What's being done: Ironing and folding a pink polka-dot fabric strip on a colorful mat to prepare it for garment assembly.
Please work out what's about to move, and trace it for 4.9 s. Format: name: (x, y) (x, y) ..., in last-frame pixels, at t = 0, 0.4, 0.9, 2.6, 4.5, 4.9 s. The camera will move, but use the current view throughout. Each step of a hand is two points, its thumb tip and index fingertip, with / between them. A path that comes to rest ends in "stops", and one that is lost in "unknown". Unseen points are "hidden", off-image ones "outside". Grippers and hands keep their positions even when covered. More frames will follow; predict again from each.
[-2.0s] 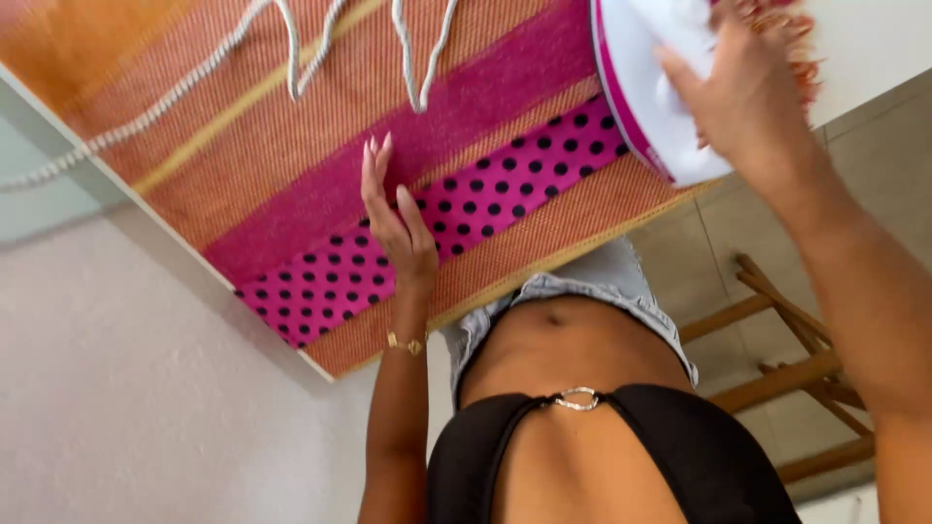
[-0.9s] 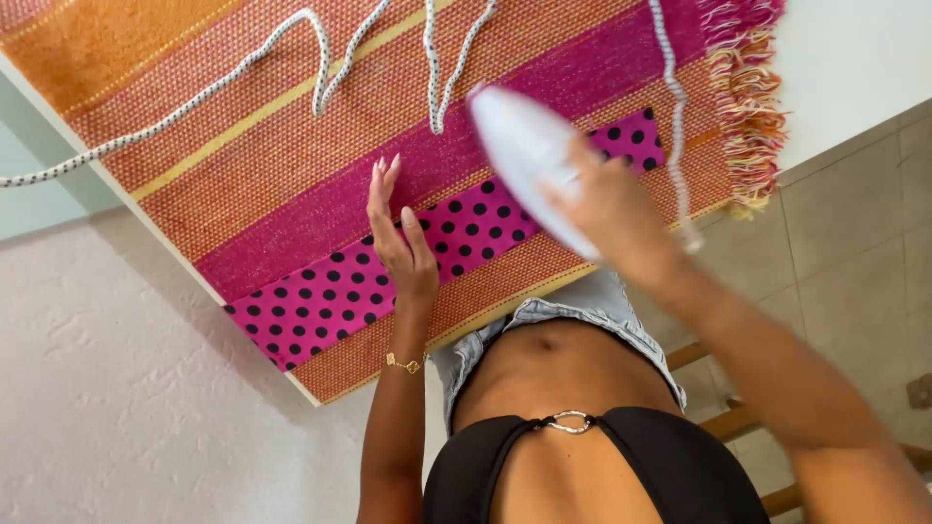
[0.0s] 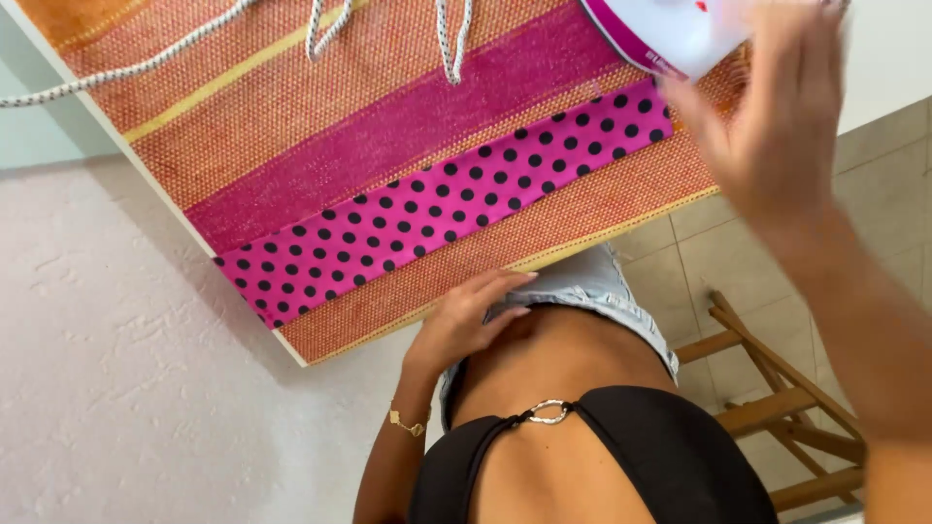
white and magenta iron: (673, 26) (673, 26) (673, 26) outside outside outside
pink polka-dot fabric strip: (444, 204) (444, 204) (444, 204) (444, 204) (417, 221) (410, 214)
left hand: (521, 306)/(529, 278) (515, 318)/(521, 307) (447, 404)/(449, 398) (470, 272)/(482, 248) (277, 337)/(283, 310) (218, 357)/(226, 329)

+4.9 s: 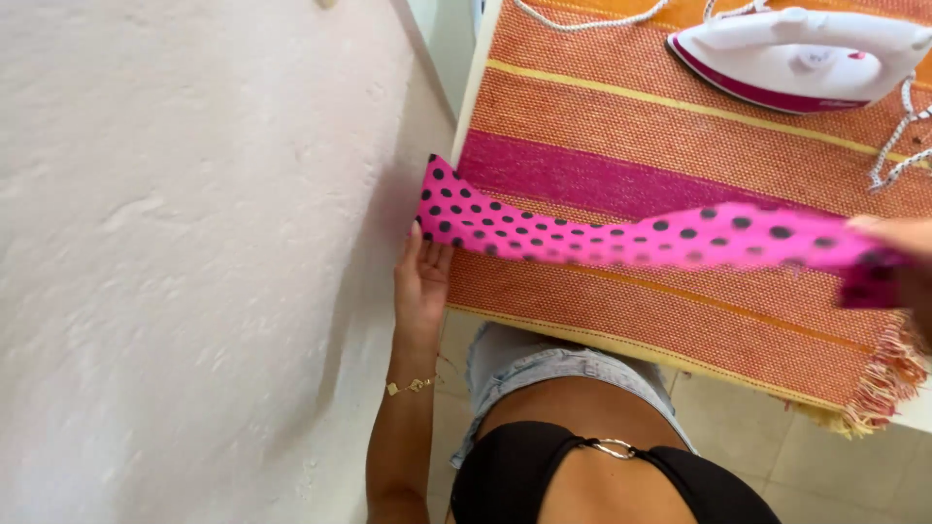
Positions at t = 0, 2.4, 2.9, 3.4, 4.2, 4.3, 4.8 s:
white and magenta iron: (794, 61) (794, 61) (794, 61) (794, 61) (754, 31) (755, 33) (739, 217)
pink polka-dot fabric strip: (626, 240) (671, 211) (658, 220) (726, 225) (649, 189) (649, 189) (614, 189)
left hand: (416, 226)/(424, 214) (485, 78)/(461, 95) (545, 85)/(516, 84) (754, 259)/(790, 226) (620, 208)/(669, 183) (585, 164)/(628, 137) (546, 107)/(533, 103)

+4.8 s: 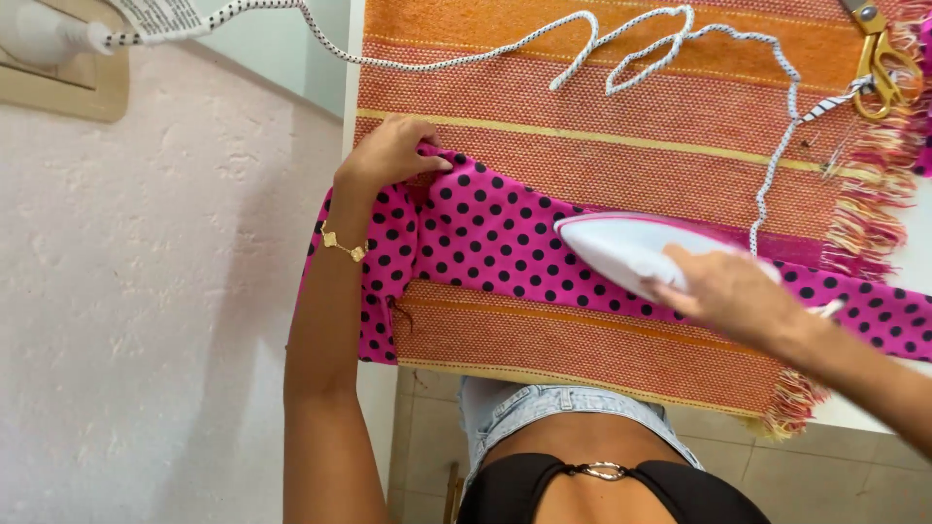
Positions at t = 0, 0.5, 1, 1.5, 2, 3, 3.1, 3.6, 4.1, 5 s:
white and magenta iron: (655, 262) (545, 218) (529, 197) (608, 252) (611, 237) (518, 252) (523, 277) (535, 273) (578, 240) (707, 249)
pink polka-dot fabric strip: (532, 240) (495, 252) (499, 254) (533, 247) (522, 242) (517, 209) (517, 222) (518, 220) (610, 259) (610, 259)
left hand: (449, 166)/(436, 163) (437, 137)/(446, 129) (455, 143)/(464, 114) (483, 314)/(495, 314) (420, 266)/(408, 261) (413, 269)/(410, 284) (413, 270)/(409, 287) (405, 275)/(408, 302) (407, 294)/(411, 308) (569, 230)/(559, 189)
right hand: (650, 282)/(666, 266) (522, 227)/(553, 211) (511, 203)/(548, 188) (582, 305)/(613, 289) (599, 267)/(624, 240) (501, 297)/(519, 267) (503, 308)/(520, 281) (519, 313)/(539, 287) (568, 263)/(589, 233) (708, 252)/(735, 252)

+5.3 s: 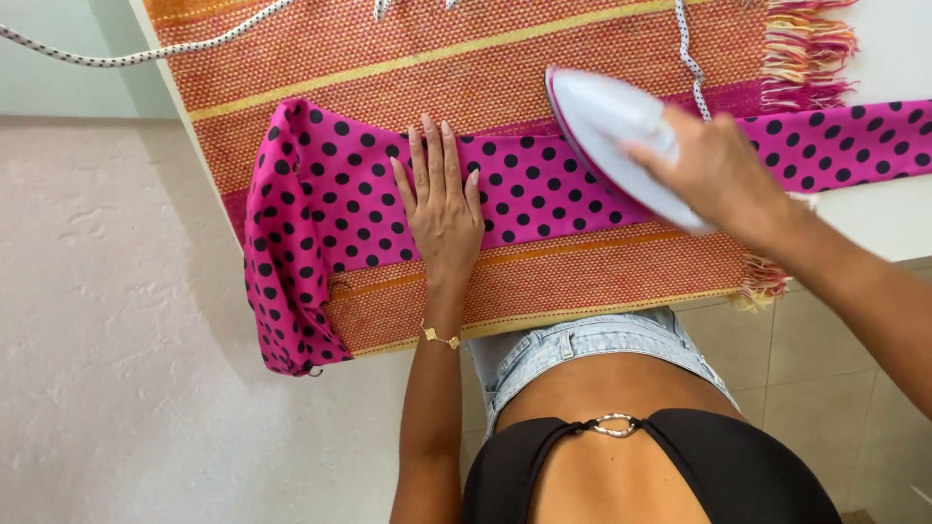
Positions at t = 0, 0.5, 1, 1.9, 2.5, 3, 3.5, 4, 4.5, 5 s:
white and magenta iron: (629, 143) (631, 177) (601, 168) (492, 176) (547, 100) (616, 7) (616, 7) (616, 7) (616, 7) (580, 175)
pink polka-dot fabric strip: (517, 186) (517, 186) (517, 186) (517, 186) (517, 186) (591, 183) (601, 175) (468, 226) (441, 222) (406, 228)
left hand: (473, 167)/(444, 126) (473, 166)/(443, 125) (456, 170)/(427, 126) (306, 210)/(277, 168) (494, 190)/(482, 154) (505, 272)/(511, 244) (469, 215)/(467, 181) (247, 276)/(250, 231) (366, 280)/(354, 254) (369, 259)/(371, 269)
right hand: (625, 148)/(657, 131) (627, 187)/(657, 164) (601, 185)/(623, 159) (456, 201)/(485, 183) unknown

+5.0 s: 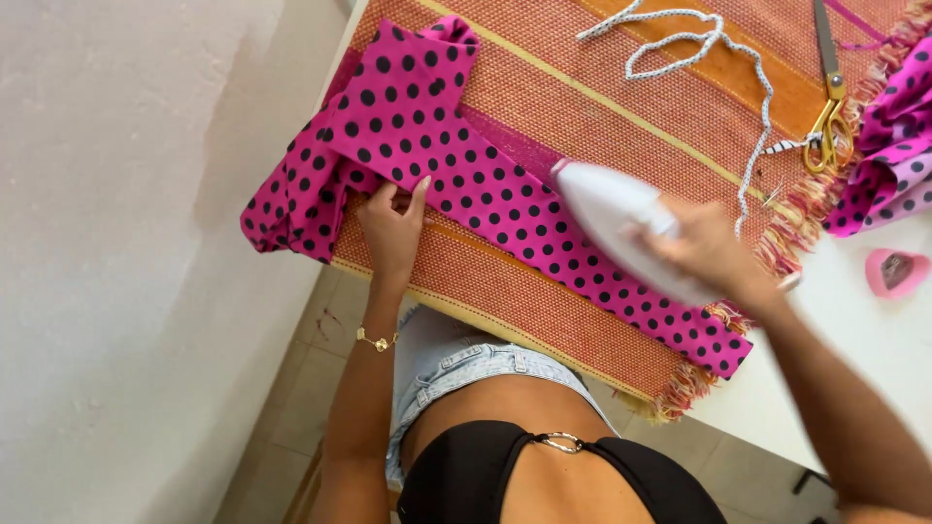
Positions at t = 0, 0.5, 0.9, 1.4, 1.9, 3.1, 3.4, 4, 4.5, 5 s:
white and magenta iron: (633, 230) (552, 201) (524, 202) (512, 242) (614, 263) (584, 199) (539, 210) (532, 192) (513, 232) (548, 179)
pink polka-dot fabric strip: (473, 182) (451, 172) (438, 169) (467, 172) stops
left hand: (429, 182)/(420, 192) (410, 179)/(407, 194) (405, 177)/(403, 191) (404, 182)/(394, 198) (532, 190)/(555, 155) (427, 215)/(420, 200) (424, 190)/(424, 205) (411, 180)/(408, 188) (408, 178)/(404, 188) (417, 184)/(414, 196)
right hand: (630, 235)/(643, 224) (537, 204)/(558, 208) (505, 216)/(533, 211) (502, 260)/(528, 237) (602, 267)/(634, 259) (566, 205)/(593, 203) (525, 223)/(545, 210) (509, 214)/(534, 201) (485, 244)/(510, 235) (533, 186)/(562, 181)

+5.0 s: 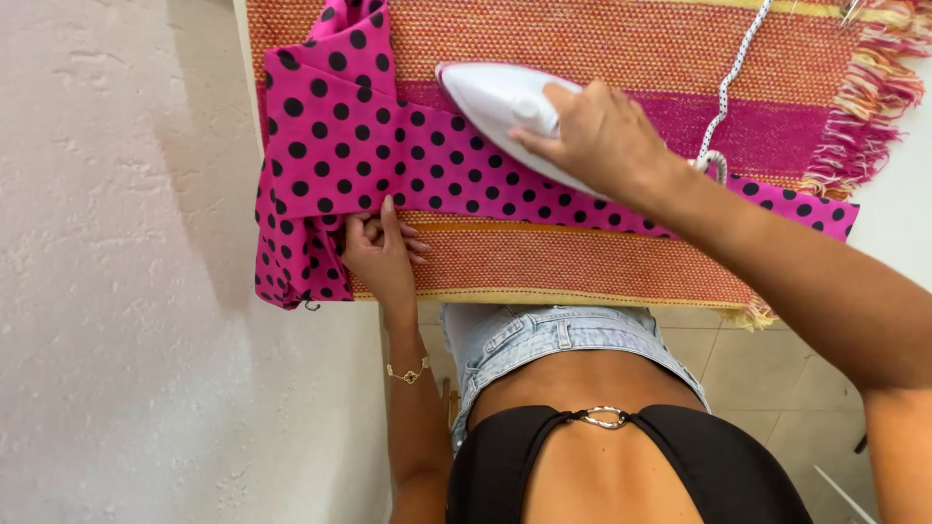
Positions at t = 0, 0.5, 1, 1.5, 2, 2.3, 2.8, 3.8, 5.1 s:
white and magenta iron: (532, 124) (659, 153) (729, 147) (634, 186) (617, 211) (604, 191) (645, 190) (662, 223) (723, 145)
pink polka-dot fabric strip: (451, 163) (474, 169) (485, 165) (416, 140) (410, 143) (406, 141) (435, 143) (464, 136) (464, 136)
left hand: (389, 202)/(394, 213) (443, 202)/(447, 209) (451, 157)/(456, 141) (324, 150)/(310, 133) (359, 170)/(346, 160) (358, 171)/(345, 159) (441, 180)/(438, 190) (492, 186)/(494, 223) (582, 148)/(569, 93)
right hand: (513, 146)/(548, 119) (649, 170)/(675, 146) (714, 156)/(746, 149) (603, 219)/(635, 198) (588, 241)/(615, 214) (579, 224)/(604, 200) (609, 235)/(633, 217) (633, 249)/(655, 229) (706, 158)/(736, 150)

